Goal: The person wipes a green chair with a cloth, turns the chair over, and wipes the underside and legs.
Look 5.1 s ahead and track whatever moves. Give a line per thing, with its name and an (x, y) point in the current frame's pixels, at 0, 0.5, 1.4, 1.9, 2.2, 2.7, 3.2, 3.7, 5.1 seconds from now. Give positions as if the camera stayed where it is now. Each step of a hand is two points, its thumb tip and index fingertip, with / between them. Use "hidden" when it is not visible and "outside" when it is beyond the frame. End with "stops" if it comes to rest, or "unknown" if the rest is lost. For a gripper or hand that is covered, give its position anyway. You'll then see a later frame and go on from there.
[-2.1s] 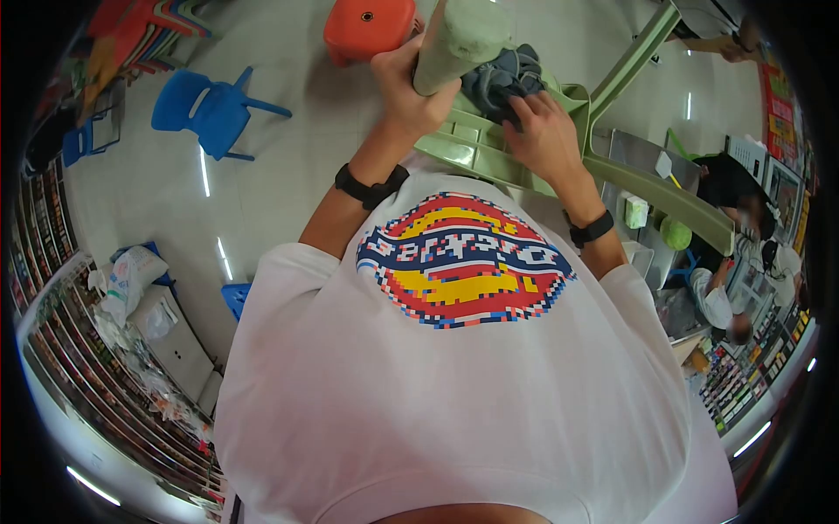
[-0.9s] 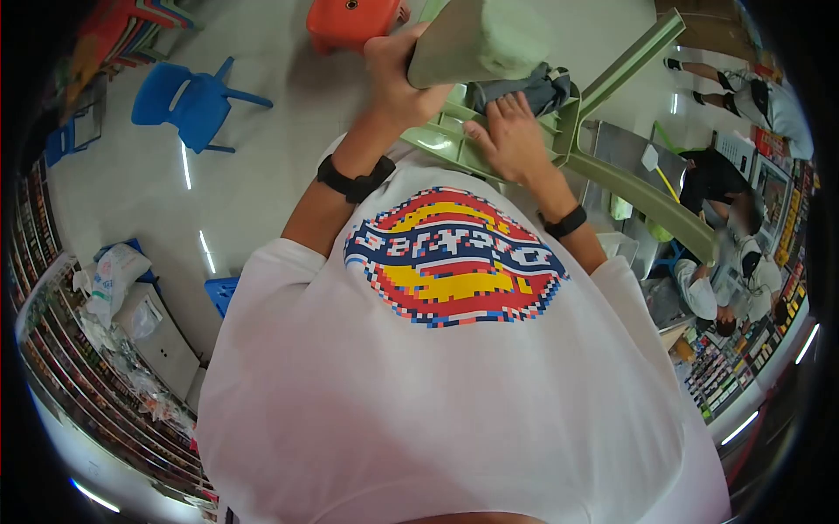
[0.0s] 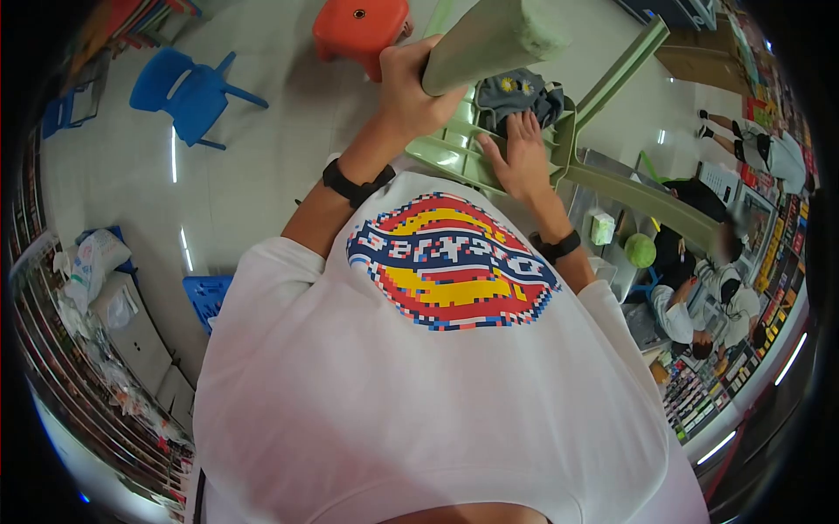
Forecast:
green plastic chair: (492, 121) (500, 128) (499, 122) (502, 114) (500, 110) (510, 107) (508, 109) (499, 131) (466, 140)
left hand: (462, 77)/(462, 63) (458, 67)/(460, 48) (446, 55)/(447, 41) (451, 52)/(443, 55) (459, 51)/(461, 35) (483, 41)/(481, 31) (469, 45)/(464, 35) (468, 58)/(466, 48) (470, 62)/(463, 55)
right hand: (484, 135)/(508, 118) (468, 140)/(483, 126) (478, 119)/(482, 108) (503, 115)/(513, 122) (514, 115)/(526, 122) (492, 108)/(496, 112) (495, 104)/(499, 89) (497, 119)/(513, 78) (482, 132)/(486, 107)

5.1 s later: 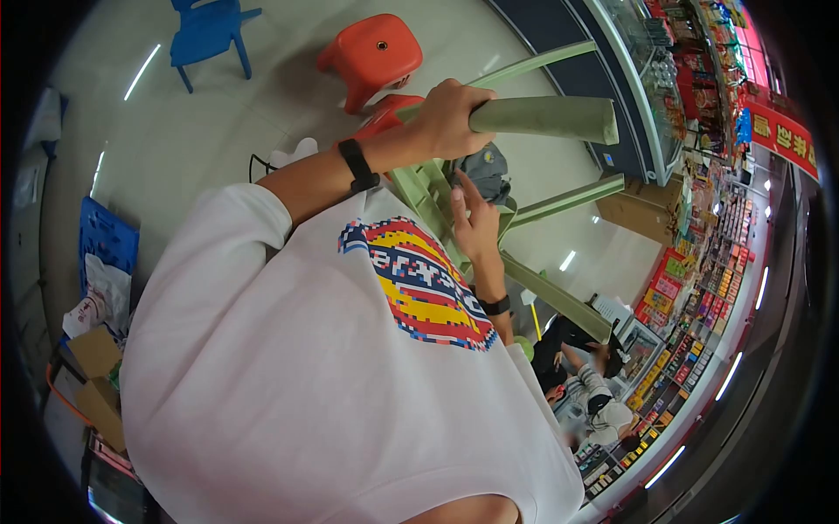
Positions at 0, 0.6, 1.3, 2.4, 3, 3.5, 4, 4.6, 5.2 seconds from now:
green plastic chair: (452, 186) (451, 187) (461, 193) (469, 187) (482, 191) (480, 183) (496, 183) (503, 190) (490, 194)
dark gray cloth: (482, 173) (481, 167) (483, 168) (521, 340) (549, 362) (522, 285) (530, 250) (485, 222) (478, 223)
left hand: (491, 130)/(489, 123) (485, 129)/(486, 118) (492, 127)/(490, 119) (482, 115)/(473, 109) (480, 107)/(458, 114) (466, 107)/(447, 115) (470, 121)/(453, 128) (483, 135)/(471, 142) (475, 146)/(477, 140)
right hand: (455, 190)/(463, 173) (461, 193)/(494, 177) (471, 195)/(481, 188) (564, 389)/(585, 366) (566, 353)/(578, 343) (547, 341)/(540, 272) (534, 246)/(552, 228) (482, 208)/(509, 164) (484, 214)/(500, 167)

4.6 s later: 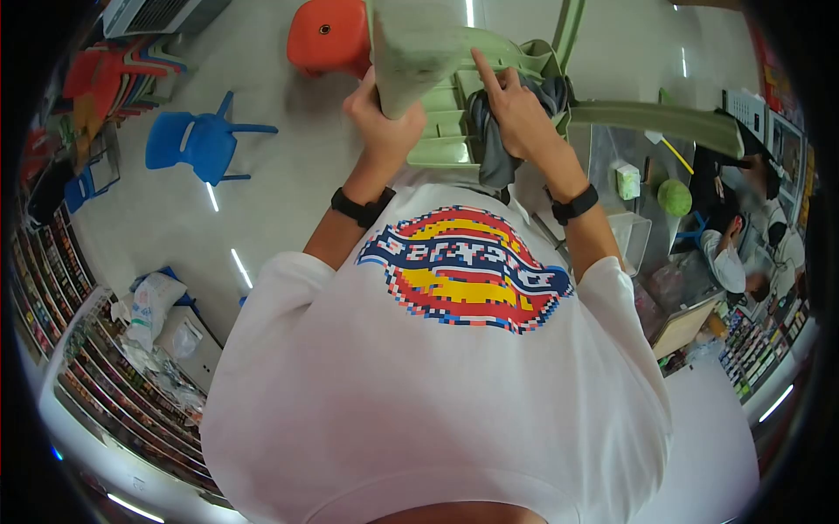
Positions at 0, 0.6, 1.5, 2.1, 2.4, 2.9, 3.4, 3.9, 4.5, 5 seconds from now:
green plastic chair: (475, 102) (470, 113) (466, 119) (458, 114) (448, 112) (451, 114) (458, 113) (467, 116) (463, 129) (472, 129)
dark gray cloth: (511, 124) (501, 134) (464, 135) (565, 115) (564, 192) (642, 217) (549, 162) (497, 115) (506, 121) (494, 118)
left hand: (403, 75)/(397, 96) (412, 86)/(406, 82) (418, 90)/(399, 95) (392, 82)/(378, 106) (363, 93)/(354, 119) (363, 93)/(354, 118) (374, 88)/(364, 112) (393, 99)/(385, 119) (412, 108)/(389, 121) (390, 101)/(383, 129)
right hand: (502, 110)/(481, 53) (507, 115)/(468, 70) (473, 116)/(474, 57) (588, 101)/(567, 76) (564, 177)/(576, 146) (675, 227)/(666, 192) (530, 154)/(528, 131) (487, 111)/(494, 84) (501, 115)/(494, 109) (497, 109)/(506, 104)

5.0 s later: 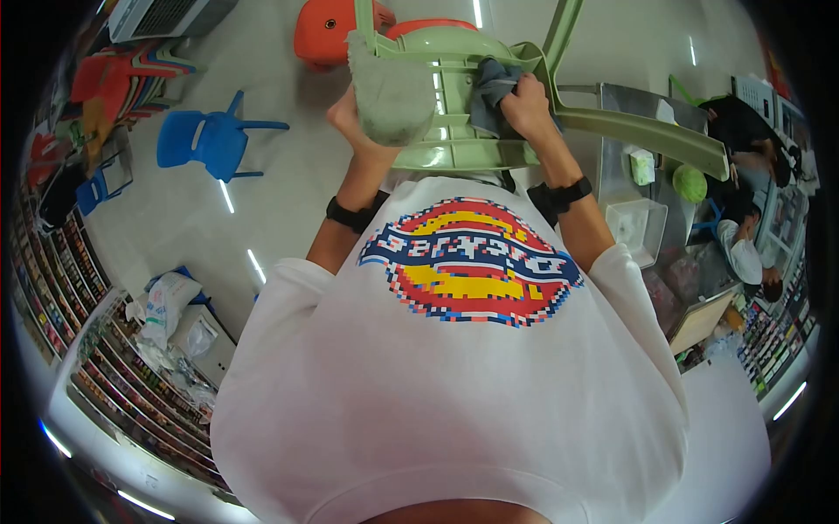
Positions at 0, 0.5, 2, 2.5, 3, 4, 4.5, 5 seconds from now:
green plastic chair: (469, 102) (459, 102) (462, 93) (459, 91) (453, 68) (449, 93) (453, 100) (452, 102)
dark gray cloth: (498, 98) (502, 100) (502, 94) (510, 83) (592, 167) (535, 67) (540, 79) (537, 68)
left hand: (383, 79)/(377, 107) (403, 91)/(378, 107) (404, 84)/(375, 100) (399, 72)/(375, 92) (369, 50)/(364, 75) (414, 84)/(391, 95) (430, 91)/(400, 92) (431, 88)/(402, 94)
right hand: (499, 89)/(510, 85) (510, 104)/(520, 91) (514, 96)/(525, 84) (524, 97)/(537, 99) (627, 178)/(621, 179) (538, 122)/(541, 114) (537, 140)/(533, 124) (511, 129)/(512, 106)

